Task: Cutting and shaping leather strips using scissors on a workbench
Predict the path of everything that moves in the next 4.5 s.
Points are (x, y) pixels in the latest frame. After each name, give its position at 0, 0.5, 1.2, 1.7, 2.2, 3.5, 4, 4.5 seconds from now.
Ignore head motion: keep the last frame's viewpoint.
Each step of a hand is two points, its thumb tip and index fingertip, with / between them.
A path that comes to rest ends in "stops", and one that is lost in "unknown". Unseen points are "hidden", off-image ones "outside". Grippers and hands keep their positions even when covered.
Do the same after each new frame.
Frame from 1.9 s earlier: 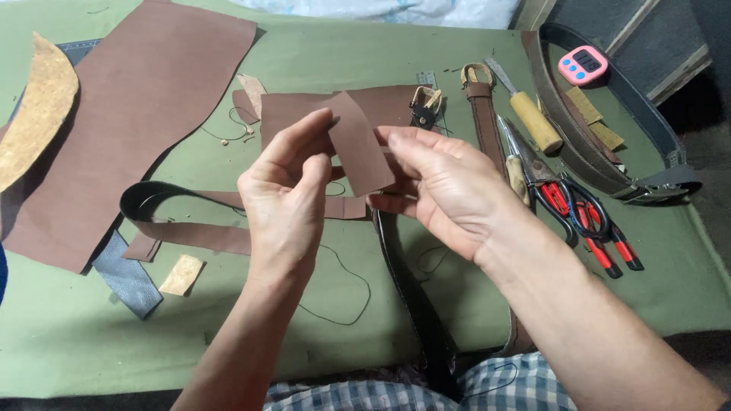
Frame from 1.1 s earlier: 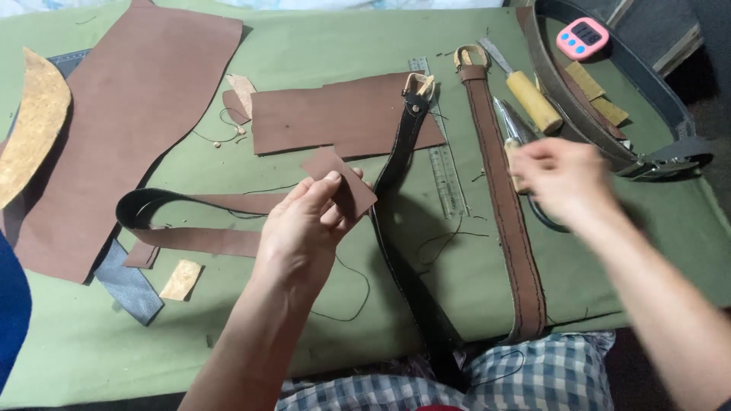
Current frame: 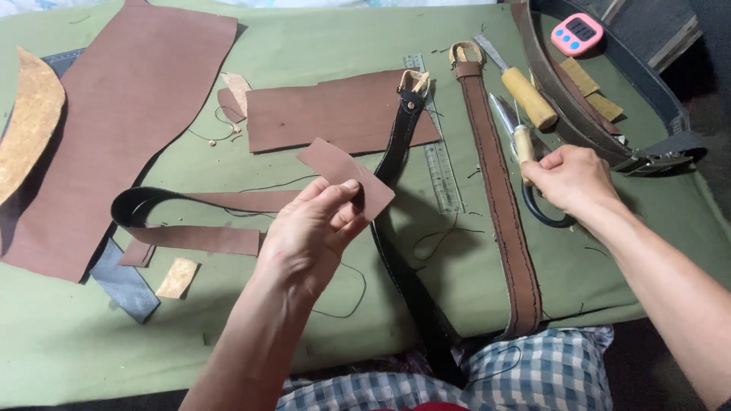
small brown leather strip: (346, 178) (333, 180) (329, 184) (328, 186) (312, 156) (363, 207) (340, 200) (342, 206)
large scissors with black and blue handles: (539, 145) (539, 145) (539, 145) (518, 157) (569, 121) (413, 220) (376, 206) (383, 217)
left hand: (352, 185)/(333, 189) (340, 188)/(314, 195) (334, 192)/(306, 199) (331, 194)/(303, 198) (325, 169)/(293, 179) (364, 208)/(377, 168) (338, 157)/(334, 173) (341, 160)/(338, 184)
right hand: (523, 169)/(535, 176) (592, 171)/(593, 171) (574, 186)/(574, 184) (552, 202)/(574, 173) (588, 171)/(605, 150) (432, 226)/(428, 287) (385, 212)/(398, 270) (403, 224)/(394, 277)

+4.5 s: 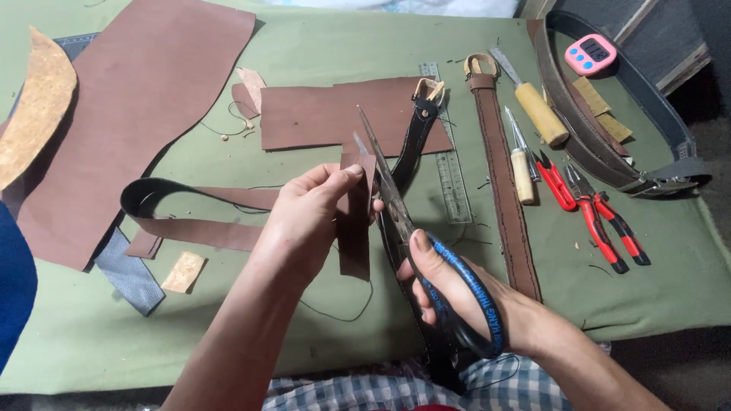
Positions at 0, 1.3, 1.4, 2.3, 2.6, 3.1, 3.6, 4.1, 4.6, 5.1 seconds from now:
small brown leather strip: (355, 211) (361, 225) (363, 220) (354, 215) (352, 213) (353, 212) (357, 214) stops
large scissors with black and blue handles: (411, 231) (399, 228) (397, 218) (392, 220) (390, 221) (389, 217) (391, 217) (392, 223) (399, 229) (405, 229)
left hand: (357, 166)/(353, 190) (365, 196)/(362, 200) (366, 191)/(363, 194) (367, 178)/(367, 180) (366, 178)/(364, 180) (361, 175)/(360, 175) (361, 171)/(359, 173) (358, 177)/(358, 180) (357, 180)/(358, 184) (356, 173)/(359, 181)
right hand: (417, 233)/(402, 284) (391, 231)/(399, 288) (390, 225)/(399, 282) (382, 221)/(394, 279) (379, 224)/(390, 278) (384, 220)/(387, 280) (378, 221)/(389, 279) (380, 222)/(401, 289) (390, 233)/(421, 291) (395, 234)/(435, 287)

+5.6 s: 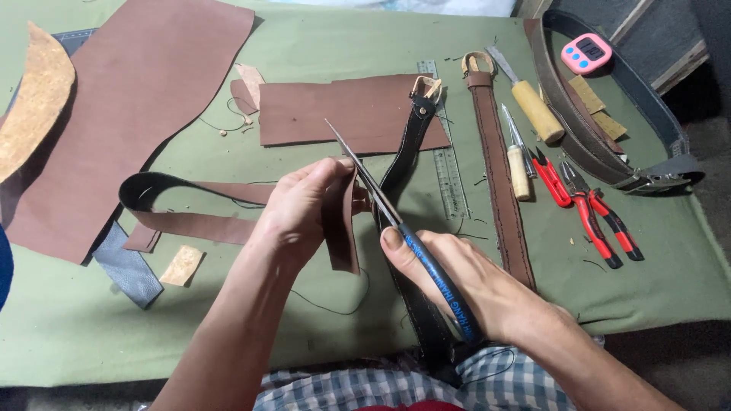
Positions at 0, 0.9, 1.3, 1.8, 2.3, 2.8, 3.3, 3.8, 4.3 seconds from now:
small brown leather strip: (339, 215) (351, 202) (370, 187) (355, 196) (344, 190) (349, 200) stops
large scissors with black and blue handles: (402, 226) (412, 160) (411, 126) (432, 133) (415, 219) stops
left hand: (350, 164)/(357, 173) (353, 158)/(348, 164) (355, 138)/(370, 143) (354, 152)/(353, 158) (347, 144)/(347, 148) (354, 154)/(356, 161) (356, 158)/(360, 159) stops
right hand: (382, 231)/(438, 275) (380, 212)/(397, 216) (374, 172)/(394, 163) (391, 162)/(404, 186) (412, 224)/(408, 268) (405, 224)/(411, 274) (408, 228)/(417, 278) stops

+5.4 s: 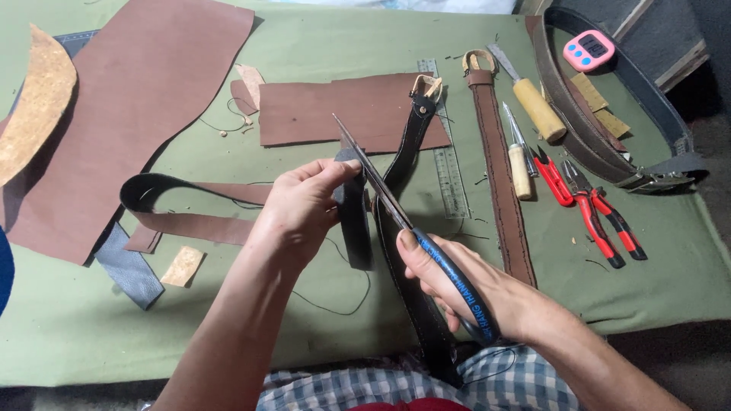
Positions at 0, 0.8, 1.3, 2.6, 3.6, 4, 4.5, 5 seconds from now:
small brown leather strip: (353, 210) (355, 209) (353, 211) (358, 212) (354, 216) (351, 214) (351, 211) (361, 194)
large scissors with black and blue handles: (411, 228) (411, 228) (408, 229) (418, 240) (421, 232) (416, 225) (419, 223) (434, 207)
left hand: (356, 162)/(349, 178) (358, 163)/(354, 177) (355, 163)/(356, 176) (354, 161)/(351, 181) (361, 156)/(360, 174) (361, 158)/(360, 179) (355, 156)/(363, 170) (349, 160)/(354, 144)
right hand: (404, 232)/(423, 283) (406, 233)/(413, 288) (401, 230)/(432, 285) (405, 250)/(451, 290) (406, 242)/(453, 282) (411, 229)/(435, 284) (404, 227)/(444, 283) (414, 222)/(431, 256)

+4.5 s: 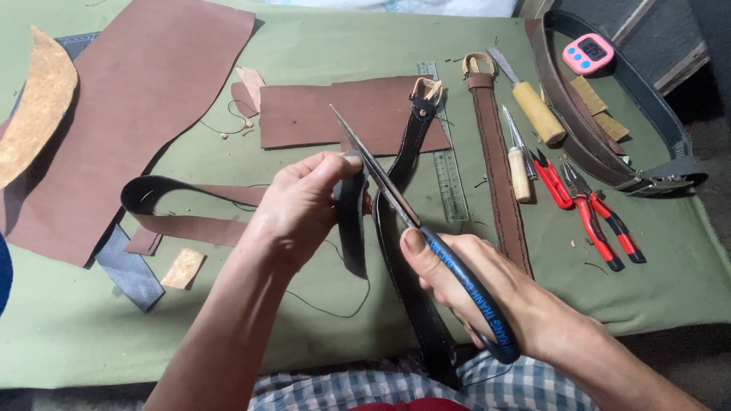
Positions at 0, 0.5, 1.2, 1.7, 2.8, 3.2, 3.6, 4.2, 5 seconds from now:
small brown leather strip: (352, 215) (362, 197) (366, 198) (326, 191) (341, 195) (342, 199) (342, 201) (345, 205) (349, 207)
large scissors with black and blue handles: (419, 227) (434, 211) (428, 186) (422, 204) (414, 221) (409, 228) stops
left hand: (356, 160)/(364, 174) (350, 163)/(355, 148) (352, 161)/(344, 136) (275, 137)/(344, 114) (354, 162)/(351, 153) (360, 162)/(347, 177) (359, 166)/(340, 181) (360, 161)/(344, 183) (359, 164)/(347, 184)
right hand: (405, 231)/(444, 287) (415, 226)/(432, 259) (392, 233)/(409, 241) (391, 243)/(407, 258) (410, 222)/(402, 270) (408, 233)/(397, 280) (402, 232)/(404, 279) (407, 232)/(406, 283) (411, 231)/(418, 287)

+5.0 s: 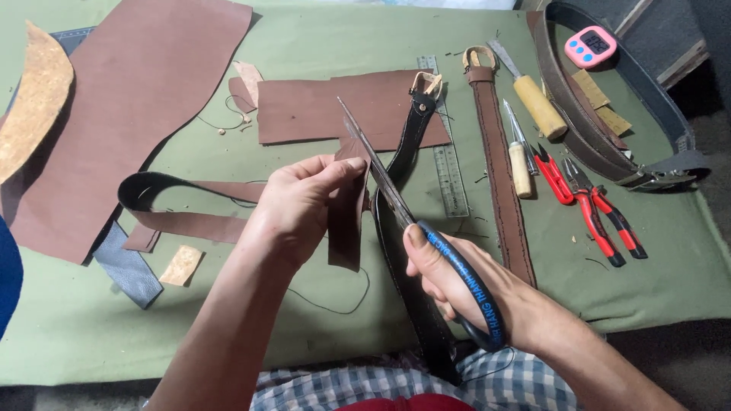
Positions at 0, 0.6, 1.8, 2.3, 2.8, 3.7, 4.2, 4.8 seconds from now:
left hand: (358, 159)/(346, 179) (360, 157)/(343, 183) (362, 161)/(358, 180) (354, 169)/(352, 176) (360, 157)/(351, 181) (359, 178)/(359, 173) (360, 159)/(344, 187) (365, 164)/(347, 189)
right hand: (410, 227)/(418, 283) (412, 226)/(415, 284) (409, 228)/(418, 290) (424, 228)/(413, 284) (417, 231)/(419, 292) (430, 226)/(423, 282) (422, 234)/(411, 289) (422, 231)/(408, 283)

